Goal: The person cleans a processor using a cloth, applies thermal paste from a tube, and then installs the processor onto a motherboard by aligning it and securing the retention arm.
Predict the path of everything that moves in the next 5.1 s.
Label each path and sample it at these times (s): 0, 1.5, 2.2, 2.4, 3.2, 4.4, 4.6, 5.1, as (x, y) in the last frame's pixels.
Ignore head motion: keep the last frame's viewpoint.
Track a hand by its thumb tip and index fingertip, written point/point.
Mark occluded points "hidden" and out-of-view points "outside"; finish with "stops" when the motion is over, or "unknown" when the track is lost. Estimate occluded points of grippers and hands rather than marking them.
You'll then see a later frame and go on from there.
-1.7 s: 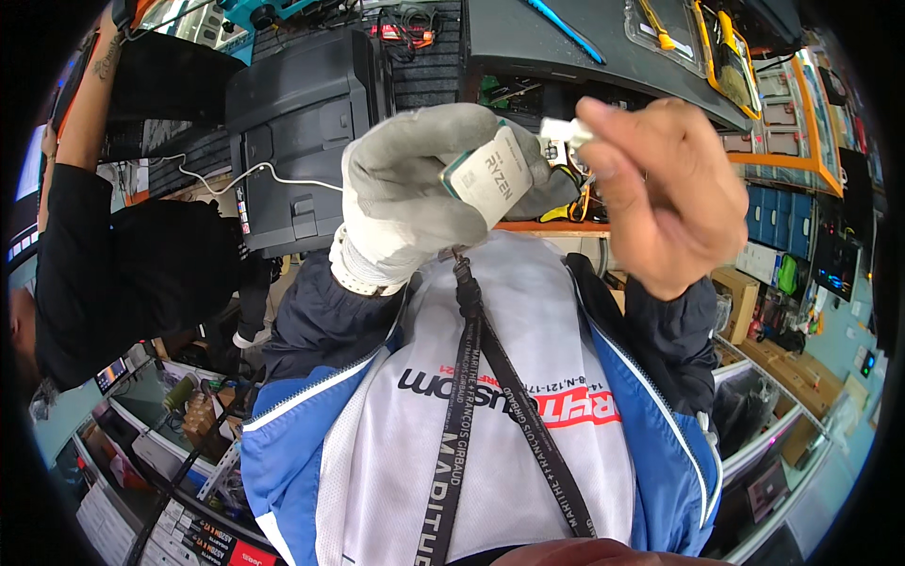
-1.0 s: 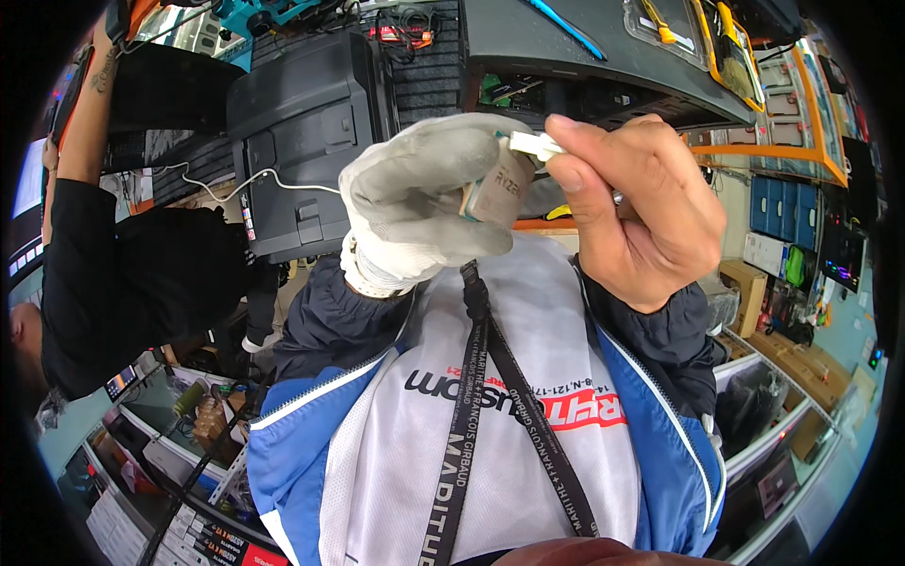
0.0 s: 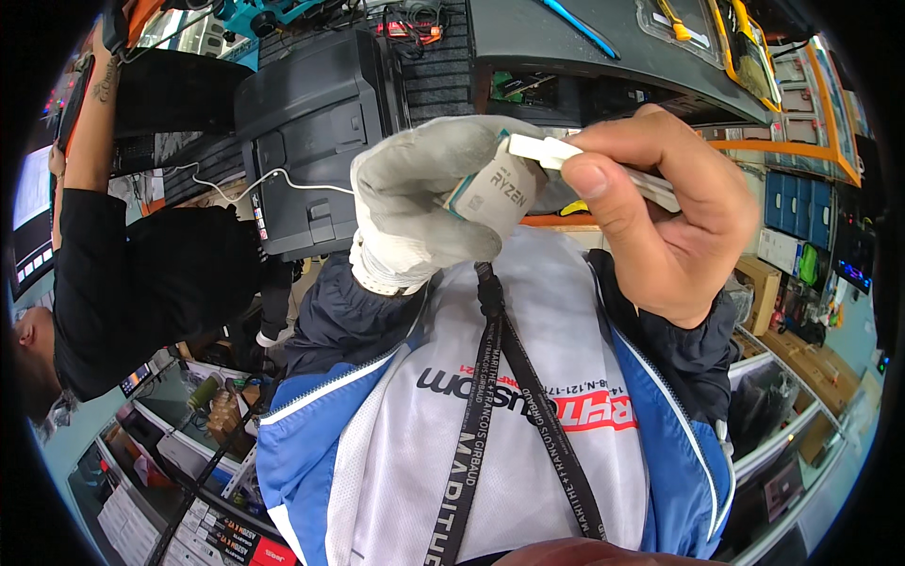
Ryzen processor: (495, 187) (469, 210) (455, 165) (438, 149) (369, 178) (296, 211) (258, 235) (268, 247)
white plastic spatula: (573, 157) (640, 18) outside outside hidden (697, 7) stops
blue-handled brush: (580, 25) (580, 25) (580, 25) (580, 25) outside hidden hidden hidden
white and blue cloth: hidden hidden hidden hidden hidden (514, 19) (611, 19) (467, 186)
left hand: (505, 227)/(504, 140) (434, 296)/(438, 129) (460, 208)/(434, 112) (454, 197)/(421, 94) (363, 217)/(345, 147) (296, 244)/(269, 184) (266, 272)/(234, 202) (272, 287)/(237, 201)
right hand: (568, 164)/(585, 144) (633, 12)/(645, 10) (711, 1)/outside outside outside (544, 82)/(513, 62) (621, 98)/(598, 60) (596, 117)/(559, 83)

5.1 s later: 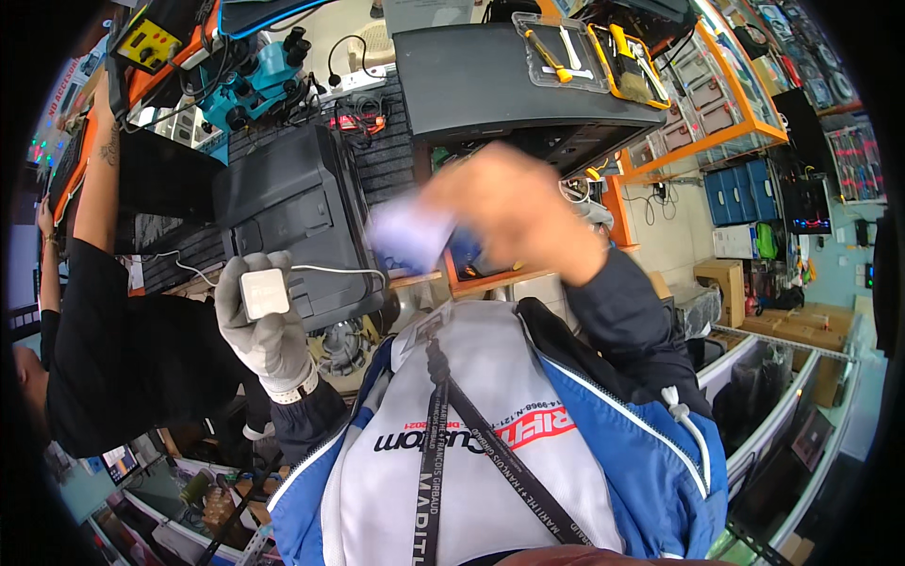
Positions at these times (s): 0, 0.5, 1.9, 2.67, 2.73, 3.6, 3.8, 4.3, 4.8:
Ryzen processor: (264, 293) (286, 283) (377, 181) (545, 286) (506, 270) (388, 316) (387, 287) (416, 235) (389, 270)
white and blue cloth: (413, 233) (380, 79) hidden hidden hidden hidden hidden hidden hidden
left hand: (269, 325)/(238, 257) (288, 317)/(260, 247) (393, 198)/(353, 143) (373, 327)/(373, 323) (397, 348)/(398, 344) (329, 488)/(333, 490) (351, 493)/(345, 502) (359, 505)/(365, 511) (355, 482)/(357, 505)
right hand: (499, 164)/(467, 145) (433, 94)/(408, 88) (386, 188)/(381, 148) (586, 259)/(464, 261) (557, 257)/(458, 252) (393, 303)/(366, 305) (395, 283)/(372, 271) (425, 231)/(402, 219) (396, 263)/(372, 257)

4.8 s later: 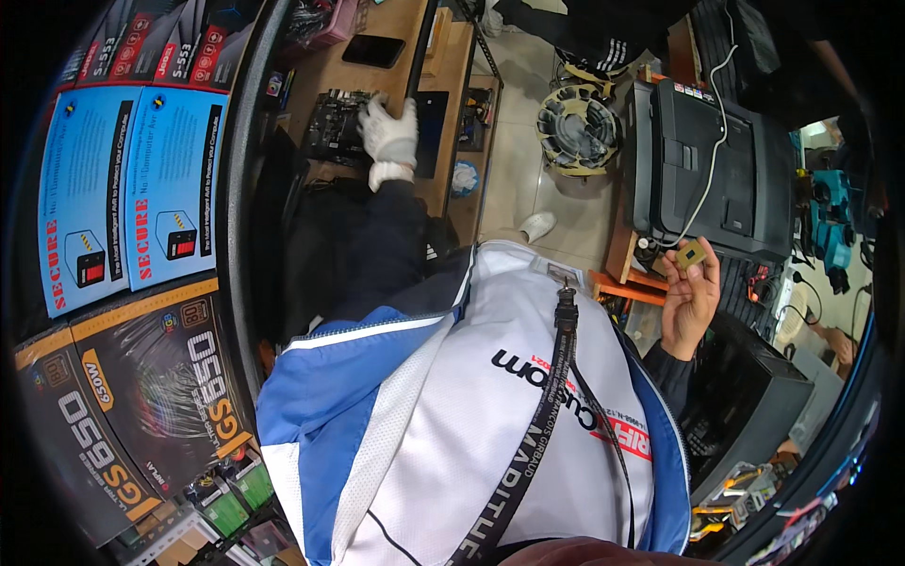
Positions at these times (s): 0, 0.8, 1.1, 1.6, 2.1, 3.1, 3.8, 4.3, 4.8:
Ryzen processor: (689, 255) (708, 279) (807, 399) (801, 494) (775, 438) (757, 431) stops
black motherboard: (342, 127) (382, 121) (364, 119) (353, 120) (351, 122) (367, 119) (464, 98) (620, 237) (548, 254)
left hand: (414, 107)/(379, 101) (415, 104)/(436, 103) (382, 95)/(402, 90) (373, 84)/(391, 79) (375, 86)/(389, 82) (413, 106)/(425, 102) (488, 162)/(507, 145) (521, 231)/(558, 216) (572, 91)/(622, 119)
right hand: (695, 268)/(702, 240) (695, 292)/(710, 254) (772, 389)/(818, 374) (795, 483)/(808, 482) (767, 423)/(784, 429) (772, 434)/(788, 438) (725, 321)/(759, 313) (614, 264)/(647, 256) (540, 221)/(576, 233)

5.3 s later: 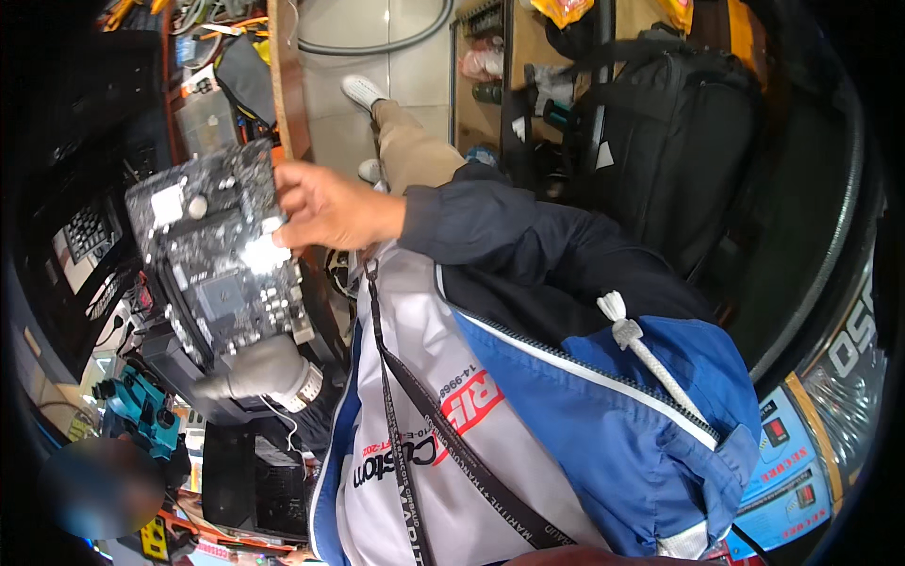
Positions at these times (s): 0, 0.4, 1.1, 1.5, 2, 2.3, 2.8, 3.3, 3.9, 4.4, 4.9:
black motherboard: (219, 255) (275, 162) (281, 122) (244, 116) (266, 75) (291, 89) outside outside outside outside (599, 3)
teal and black air blower: (556, 116) (563, 145) (569, 173) (484, 190) (575, 255) (598, 274) (637, 367) (701, 212) (704, 187) (727, 201) (735, 221)
left hand: (193, 377)/(181, 330) (184, 250)/(199, 199) (184, 182)/(214, 121) (150, 181)/(193, 98) (124, 175)/(167, 74) (118, 194)/(181, 77) outside outside outside outside outside
right hand: (279, 242)/(258, 203) (496, 102)/(497, 101) (562, 166)/(559, 168) (496, 171)/(489, 174) (508, 183)/(506, 157) (533, 207)/(576, 169) (610, 224)/(577, 166) (632, 106)/(605, 81) (661, 105)/(621, 78) (676, 114)/(626, 61) (679, 124)/(639, 69)

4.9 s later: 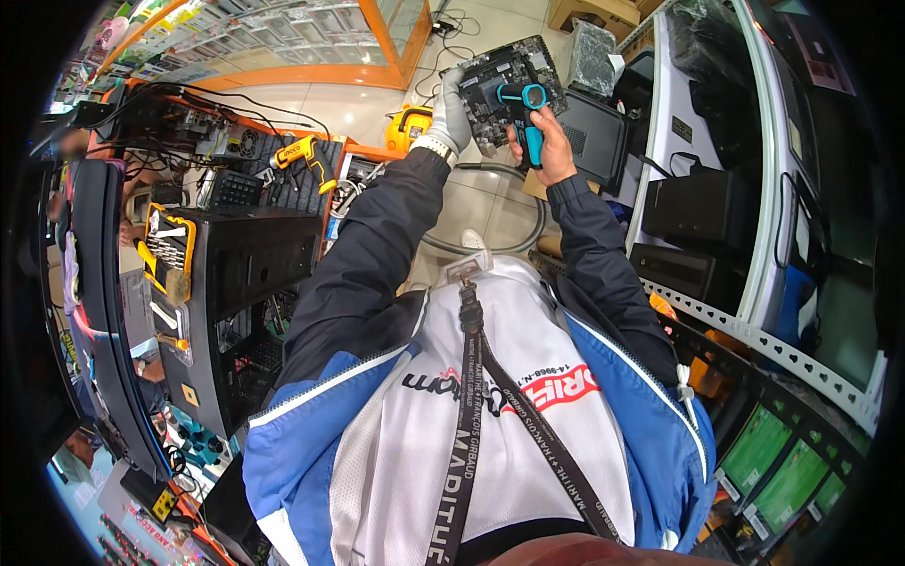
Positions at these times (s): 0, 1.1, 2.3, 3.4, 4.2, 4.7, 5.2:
black motherboard: (506, 93) (506, 100) (511, 105) (518, 113) (509, 111) (503, 110) (495, 106)
teal and black air blower: (527, 112) (523, 111) (513, 114) (511, 111) (508, 115) (589, 115) (557, 173)
left hand: (459, 70)/(487, 67) (456, 76)/(485, 73) (454, 79)/(485, 80) (455, 87)/(491, 92) (455, 90)/(488, 91) (444, 87)/(477, 85) (434, 85)/(463, 80)
right hand: (536, 113)/(521, 107) (537, 108)/(526, 109) (525, 112)/(513, 108) (527, 106)/(511, 106) (529, 112)/(513, 113) (592, 118)/(579, 115) (560, 180)/(543, 166)

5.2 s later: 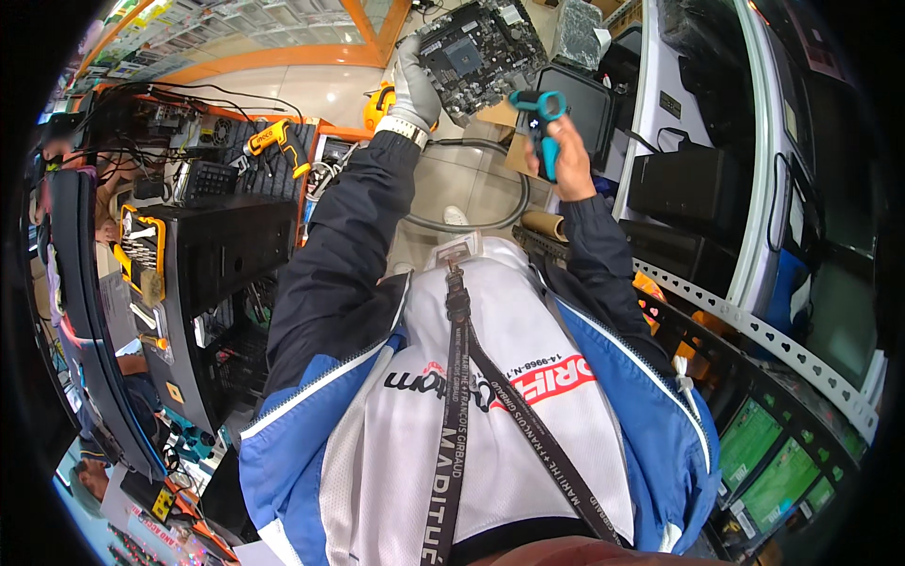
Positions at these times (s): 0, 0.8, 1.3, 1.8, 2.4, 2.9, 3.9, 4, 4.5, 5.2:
blue-handled brush: hidden hidden hidden hidden (72, 298) (322, 508) (315, 492) (337, 498) (339, 511) (332, 516)
black motherboard: (477, 57) (444, 124) (472, 177) (434, 212) (346, 515) (342, 530) (337, 546) (333, 536) (329, 555) (326, 521)
teal and black air blower: (543, 122) (548, 300) hidden hidden hidden hidden hidden hidden hidden hidden
left hand: (412, 38)/(442, 32) (380, 117)/(409, 104) (409, 171)/(430, 167) (383, 242)/(396, 227) (368, 560)/(342, 531) (373, 559)/(349, 531) outside/(348, 545) (378, 564)/(351, 536) outside/(342, 557) (376, 551)/(355, 522)
right hand: (547, 129)/(529, 115) (540, 307)/(560, 306) (606, 320)/(618, 328) (533, 127)/(531, 123) (76, 299)/(71, 282) (323, 500)/(309, 510) (339, 476)/(320, 504) (348, 479)/(333, 508) (348, 493)/(335, 520) (332, 489)/(315, 521)

